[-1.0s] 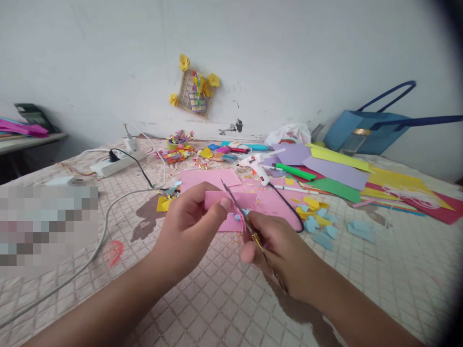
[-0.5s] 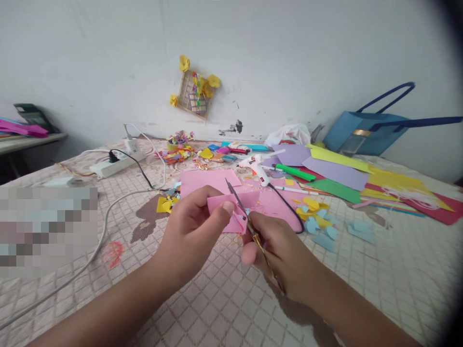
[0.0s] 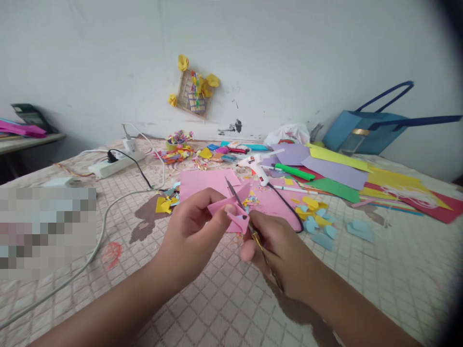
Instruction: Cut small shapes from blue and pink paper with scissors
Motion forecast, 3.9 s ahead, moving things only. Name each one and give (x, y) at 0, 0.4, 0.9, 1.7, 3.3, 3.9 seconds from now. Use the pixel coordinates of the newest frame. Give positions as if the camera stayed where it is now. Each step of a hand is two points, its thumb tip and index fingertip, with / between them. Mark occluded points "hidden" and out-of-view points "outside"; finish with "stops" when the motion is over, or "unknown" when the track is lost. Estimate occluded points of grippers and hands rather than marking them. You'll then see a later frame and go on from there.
gold-handled scissors: (250, 225) (250, 226) (250, 226) (249, 228) (322, 187) (340, 188)
small pink paper strip: (231, 207) (233, 210) (234, 210) (236, 218) (225, 227) (235, 230)
left hand: (235, 207)/(233, 222) (235, 207)/(235, 223) (231, 207)/(232, 221) (232, 206)/(232, 218) (238, 222)/(237, 238) (244, 224)/(239, 238)
right hand: (235, 239)/(253, 246) (232, 237)/(251, 247) (236, 238)/(255, 247) (237, 240)/(255, 249) (270, 204)/(287, 201) (334, 200)/(341, 204)

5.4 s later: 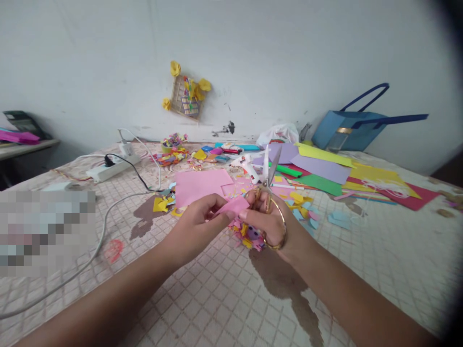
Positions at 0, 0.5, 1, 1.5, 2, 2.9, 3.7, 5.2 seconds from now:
gold-handled scissors: (268, 193) (273, 188) (257, 194) (241, 222) (238, 219) stops
small pink paper strip: (234, 207) (234, 203) (223, 197) (217, 192) (223, 196) (226, 197) (228, 197) (225, 207)
left hand: (235, 211)/(231, 215) (233, 209)/(225, 221) (223, 201)/(219, 215) (218, 197)/(218, 210) (222, 202)/(220, 216) (219, 199)/(218, 209) stops
right hand: (236, 214)/(248, 205) (241, 207)/(253, 202) (237, 209)/(243, 212) (224, 245)/(239, 236) (221, 239)/(239, 233) (226, 232)/(238, 236) stops

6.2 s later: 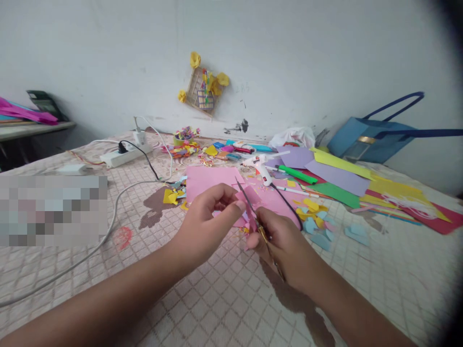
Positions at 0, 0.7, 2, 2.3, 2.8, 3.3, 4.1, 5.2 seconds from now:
small pink paper strip: (245, 207) (244, 204) (244, 207) (247, 215) (245, 227) (232, 233) (234, 250) (234, 250)
left hand: (242, 202)/(240, 210) (236, 197)/(235, 205) (241, 200)/(240, 211) (243, 202)/(241, 212) (245, 211)/(240, 221) (245, 212)/(240, 220) (241, 206)/(246, 203) (238, 202)/(243, 207)

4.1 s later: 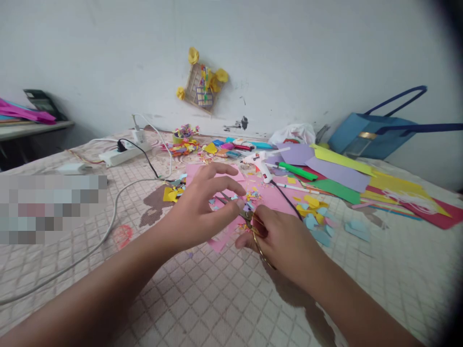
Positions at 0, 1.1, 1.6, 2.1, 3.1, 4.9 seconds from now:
gold-handled scissors: (250, 222) (250, 223) (268, 206) (273, 196) hidden (315, 181)
large notched pink paper sheet: (206, 173) (206, 173) (206, 173) (206, 173) (206, 173) (224, 137)
left hand: (241, 203)/(246, 200) (238, 198)/(243, 203) (220, 173)/(223, 175) (246, 218)/(256, 219) (213, 224)/(215, 230) (201, 169)/(201, 159)
right hand: (243, 230)/(260, 231) (243, 228)/(262, 233) (248, 214)/(273, 223) (249, 224)/(264, 220) unknown

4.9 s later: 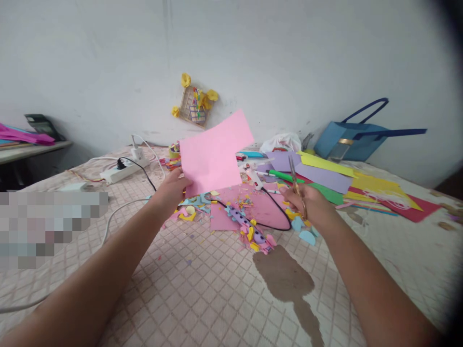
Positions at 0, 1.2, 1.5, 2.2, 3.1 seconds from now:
gold-handled scissors: (297, 187) (281, 199) (279, 197) (275, 193) hidden
large notched pink paper sheet: (213, 156) (244, 170) (244, 168) (234, 170) (235, 186)
left hand: (196, 183)/(197, 173) (223, 197)/(221, 182) (224, 199)/(224, 183) (218, 190)/(216, 181) (221, 192)/(216, 179)
right hand: (282, 189)/(287, 199) (262, 204)/(265, 192) unknown

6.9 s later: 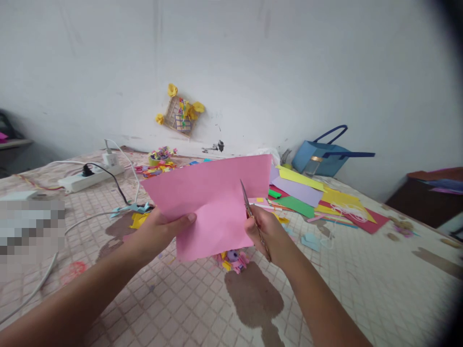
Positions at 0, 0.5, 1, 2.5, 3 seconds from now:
large notched pink paper sheet: (213, 203) (217, 215) (219, 226) (220, 230) (220, 231)
left hand: (199, 214)/(196, 211) (204, 225)/(205, 215) (207, 234)/(208, 231) (210, 227)/(212, 226) (210, 229)/(213, 227)
right hand: (244, 220)/(247, 228) (242, 218)/(244, 219) (243, 214)/(239, 204) (242, 222)/(245, 223) (241, 224)/(245, 224)

